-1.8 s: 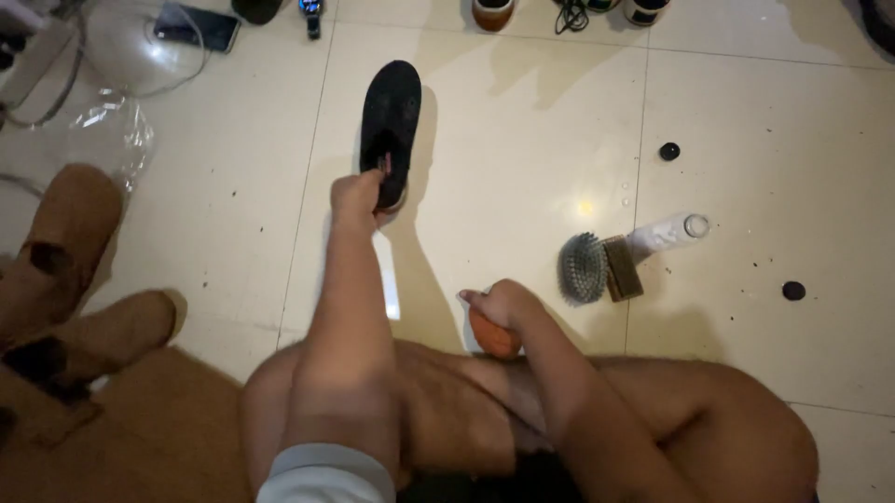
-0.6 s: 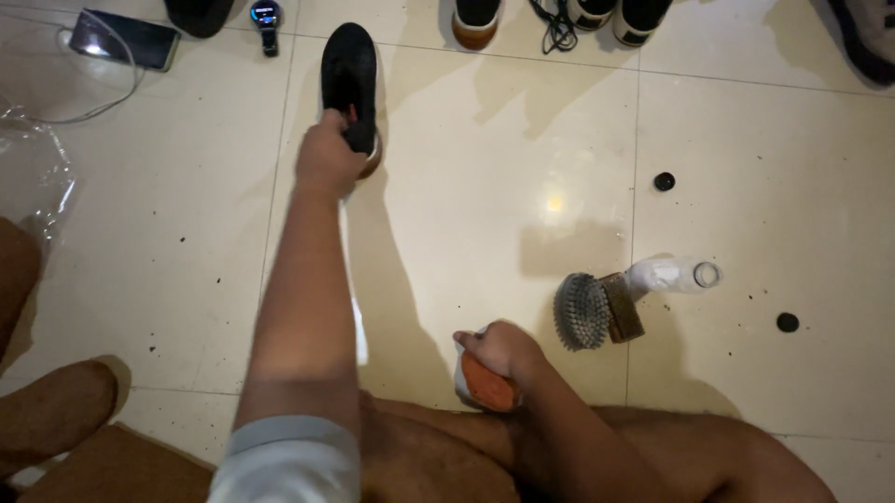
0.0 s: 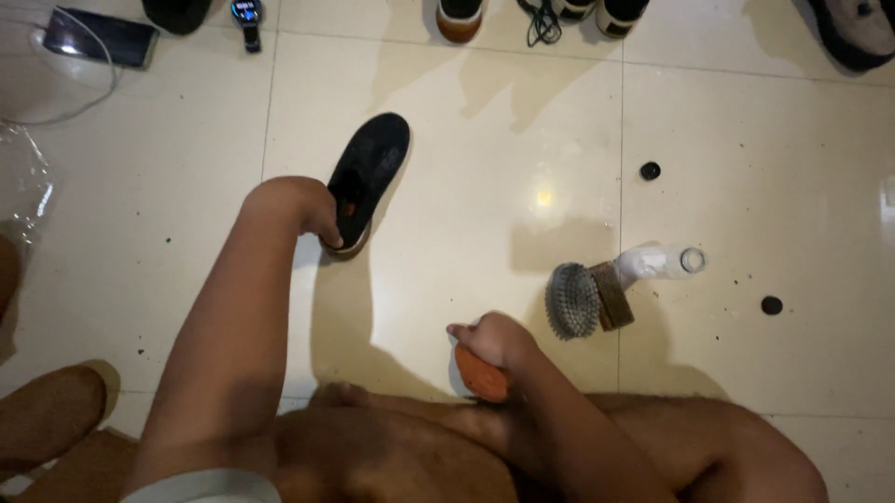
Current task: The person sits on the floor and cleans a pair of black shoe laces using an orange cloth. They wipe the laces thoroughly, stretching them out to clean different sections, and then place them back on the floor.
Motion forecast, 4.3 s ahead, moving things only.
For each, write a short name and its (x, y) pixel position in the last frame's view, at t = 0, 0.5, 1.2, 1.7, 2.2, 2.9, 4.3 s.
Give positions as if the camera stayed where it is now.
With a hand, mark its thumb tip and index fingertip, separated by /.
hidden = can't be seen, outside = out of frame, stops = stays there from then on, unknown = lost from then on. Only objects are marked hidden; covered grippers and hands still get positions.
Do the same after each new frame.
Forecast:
black sneaker without laces: (365, 182) (357, 169) (358, 156) stops
orange cloth: (481, 374) (481, 372) (474, 322) (467, 299) (484, 310) (472, 315) (494, 302)
black shoelace: (543, 24) (543, 24) (543, 24) (543, 24) (543, 24) (543, 24) (512, 3)
left hand: (339, 248)/(325, 228) (359, 229)/(336, 209) (472, 323)/(435, 252) (440, 281)/(435, 269) (479, 292)/(461, 260) (493, 298)/(481, 285) (483, 292)/(477, 299)
right hand: (447, 329)/(475, 342) (449, 331)/(476, 341) (458, 298)/(442, 285) (510, 297)/(497, 312) (515, 296)/(514, 271) (533, 235)/(532, 236) (518, 100)/(521, 52)

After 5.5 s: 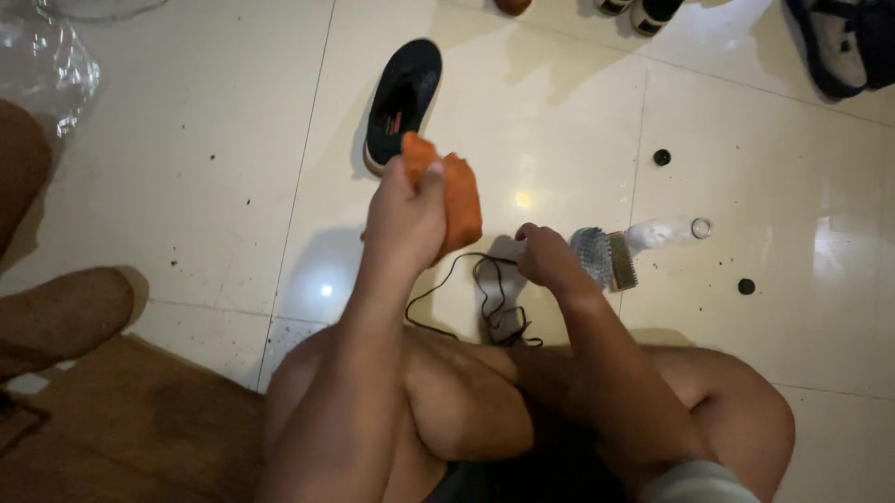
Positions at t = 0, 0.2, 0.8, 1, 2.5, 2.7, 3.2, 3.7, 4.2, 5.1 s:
orange cloth: (454, 198) (456, 181) (502, 189) (515, 212) (538, 244) (535, 254) (537, 256) (529, 260) (518, 253) (541, 237)
black shoelace: (487, 291) (482, 288) (512, 281) (529, 295) (535, 284) (541, 294) (534, 301) (524, 222) (522, 210) (528, 304)
left hand: (439, 163)/(430, 168) (447, 156)/(437, 156) (505, 200)/(490, 187) (528, 217)/(518, 207) (516, 207)/(514, 190) (525, 209)/(522, 201) (535, 218)/(531, 209) (477, 158)/(481, 156) (487, 161)/(489, 154) (537, 206)/(543, 192)
right hand: (524, 256)/(520, 241) (518, 259)/(520, 259) (546, 235)/(545, 221) (550, 228)/(541, 216) (547, 223)/(521, 225) (522, 249)/(509, 244) (538, 218)/(531, 235) (528, 228)/(522, 248) (537, 226)/(523, 238) (545, 201)/(523, 211)

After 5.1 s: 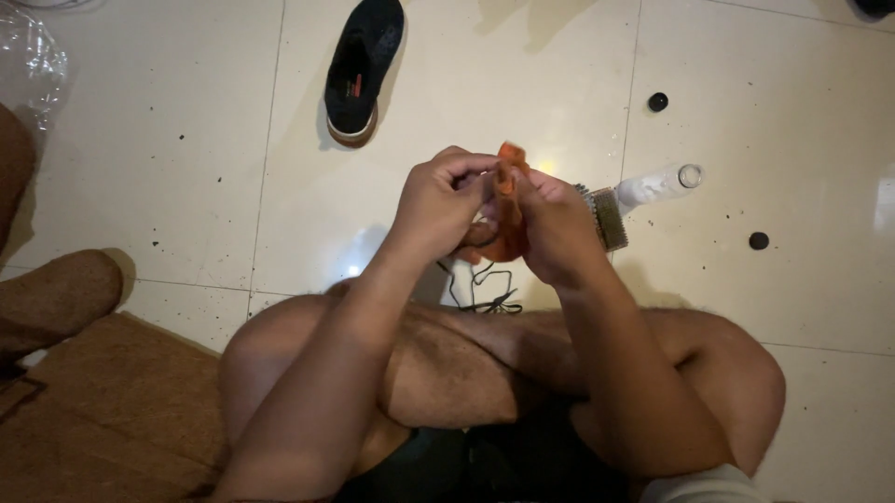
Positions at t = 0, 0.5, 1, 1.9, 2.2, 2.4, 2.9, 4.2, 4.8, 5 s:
orange cloth: (506, 214) (492, 232) (495, 251) (490, 275) (498, 263) (495, 262) (484, 251) (547, 170) (550, 186) (559, 193)
black shoelace: (485, 291) (483, 292) (484, 197) (470, 192) (480, 188) (471, 183) (426, 238) (492, 283) (575, 328) (581, 337)
left hand: (501, 178)/(506, 162) (478, 179)/(484, 170) (450, 143)/(479, 133) (430, 131)/(452, 156) (454, 155)/(465, 136) (429, 133)/(461, 135) (343, 96)/(386, 125) (555, 200)/(494, 92) (547, 88)/(587, 73) (590, 107)/(619, 70)
right hand: (508, 173)/(486, 185) (490, 202)/(484, 221) (497, 223)/(495, 240) (488, 229)/(484, 252) (496, 207)/(498, 225) (499, 210)/(502, 228) (486, 212)/(499, 207) (569, 188)/(547, 180) (574, 169)/(552, 139) (591, 179)/(542, 161)

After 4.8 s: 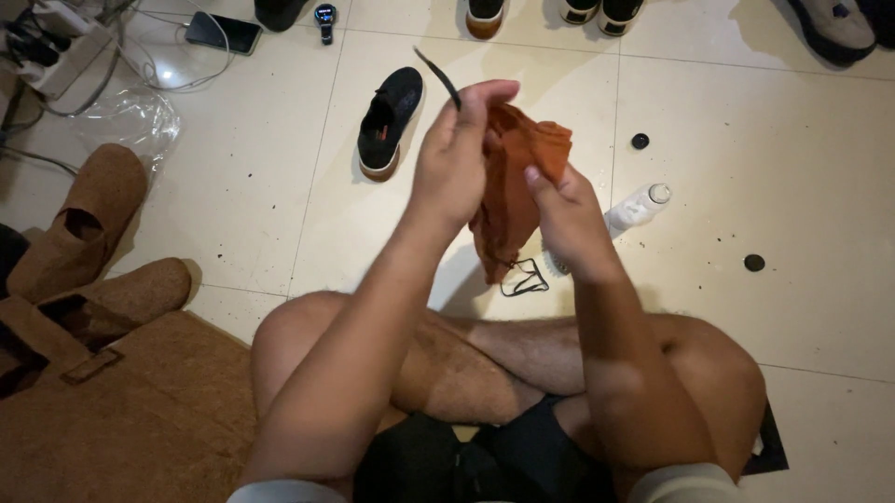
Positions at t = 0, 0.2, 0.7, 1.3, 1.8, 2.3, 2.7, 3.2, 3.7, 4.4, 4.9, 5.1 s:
orange cloth: (515, 184) (521, 189) (531, 215) (548, 172) (510, 205) (500, 211) (495, 206) (495, 199) (499, 213) (481, 195) (473, 229) (479, 224)
black shoelace: (520, 277) (520, 277) (506, 293) (507, 298) (494, 244) (487, 154) (471, 163) (490, 217) (474, 157) (484, 127) (467, 195) (471, 189)
left hand: (472, 90)/(516, 90) (495, 97)/(531, 83) (510, 116)/(562, 99) (533, 122)/(586, 87) (491, 69)/(499, 120) outside/(450, 32) (442, 112)/(470, 139) (470, 87)/(465, 128) (432, 89)/(480, 115) (482, 126)/(465, 151) (455, 132)/(448, 148) (454, 121)/(462, 135)
right hand: (530, 169)/(515, 150) (541, 174)/(509, 167) (525, 204)/(507, 178) (521, 187)/(514, 167) (517, 184)/(517, 224) (507, 189)/(505, 225) (502, 186)/(501, 219) (501, 182)/(505, 216) (513, 204)/(501, 242) (495, 183)/(491, 211) (483, 221)/(470, 241) (488, 222)/(478, 245)

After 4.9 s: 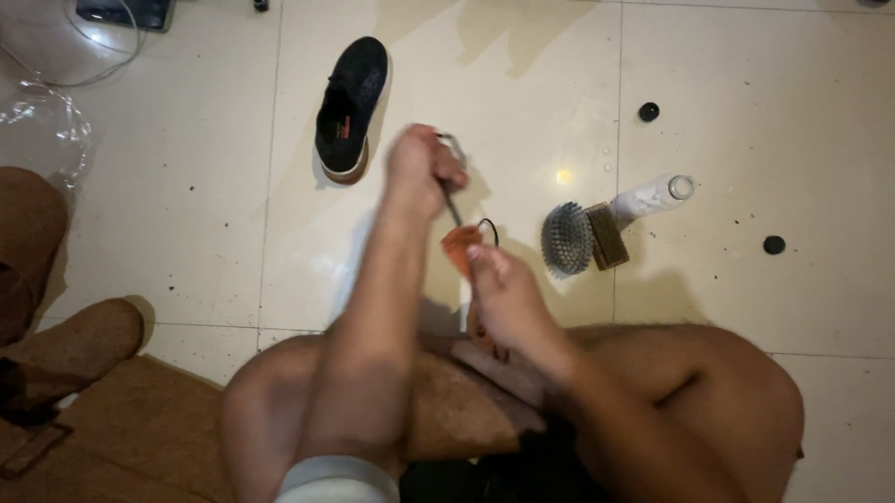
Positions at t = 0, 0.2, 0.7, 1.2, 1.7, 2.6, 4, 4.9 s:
orange cloth: (463, 254) (470, 248) (473, 227) (472, 254) (494, 243) (467, 245) (455, 253) (499, 220)
black shoelace: (453, 210) (457, 205) (453, 137) (467, 217) (491, 170) (461, 206) (456, 206) (497, 186)
left hand: (432, 128)/(425, 150) (429, 117)/(440, 136) (439, 124)/(433, 161) (448, 128)/(427, 155) (444, 103)/(497, 155) (437, 130)/(416, 152) (415, 142)/(402, 155) (493, 171)/(492, 235)
right hand: (474, 246)/(460, 268) (481, 247)/(470, 271) (480, 220)/(475, 254) (484, 250)/(477, 284) (506, 242)/(496, 267) (484, 243)/(473, 271) (475, 246)/(464, 269) (507, 214)/(498, 245)

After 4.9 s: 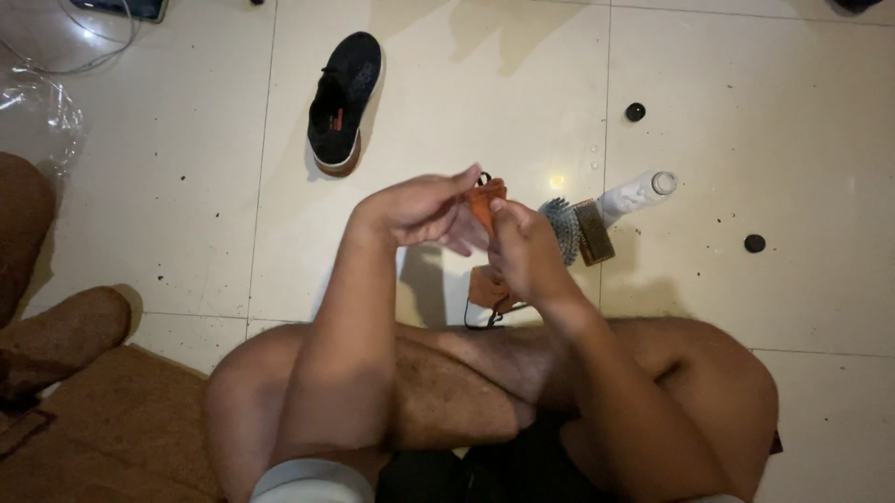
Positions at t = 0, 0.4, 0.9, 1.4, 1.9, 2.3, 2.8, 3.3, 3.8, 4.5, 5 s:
orange cloth: (485, 211) (481, 211) (471, 213) (457, 256) (494, 217) (482, 217) (459, 252) (491, 226) (533, 197) (462, 222) (456, 245)
black shoelace: (484, 177) (456, 175) (456, 193) (438, 208) (446, 155) (473, 147) (448, 207) (464, 192) (468, 170) (480, 182) (460, 192)
left hand: (480, 163)/(479, 225) (444, 129)/(462, 153) (406, 112)/(411, 156) (389, 106)/(391, 135) (463, 179)/(490, 192) (467, 131)/(452, 166) (427, 123)/(416, 141) (472, 148)/(493, 180) (438, 132)/(475, 232) (451, 142)/(438, 153) (427, 138)/(414, 149)
right hand: (494, 205)/(484, 236) (493, 206)/(488, 239) (484, 210)/(475, 237) (464, 264)/(457, 269) (502, 205)/(507, 247) (493, 203)/(498, 237) (479, 248)/(466, 264) (503, 217)/(508, 250) (544, 180)/(536, 217) (473, 210)/(472, 239) (474, 237)/(463, 257)

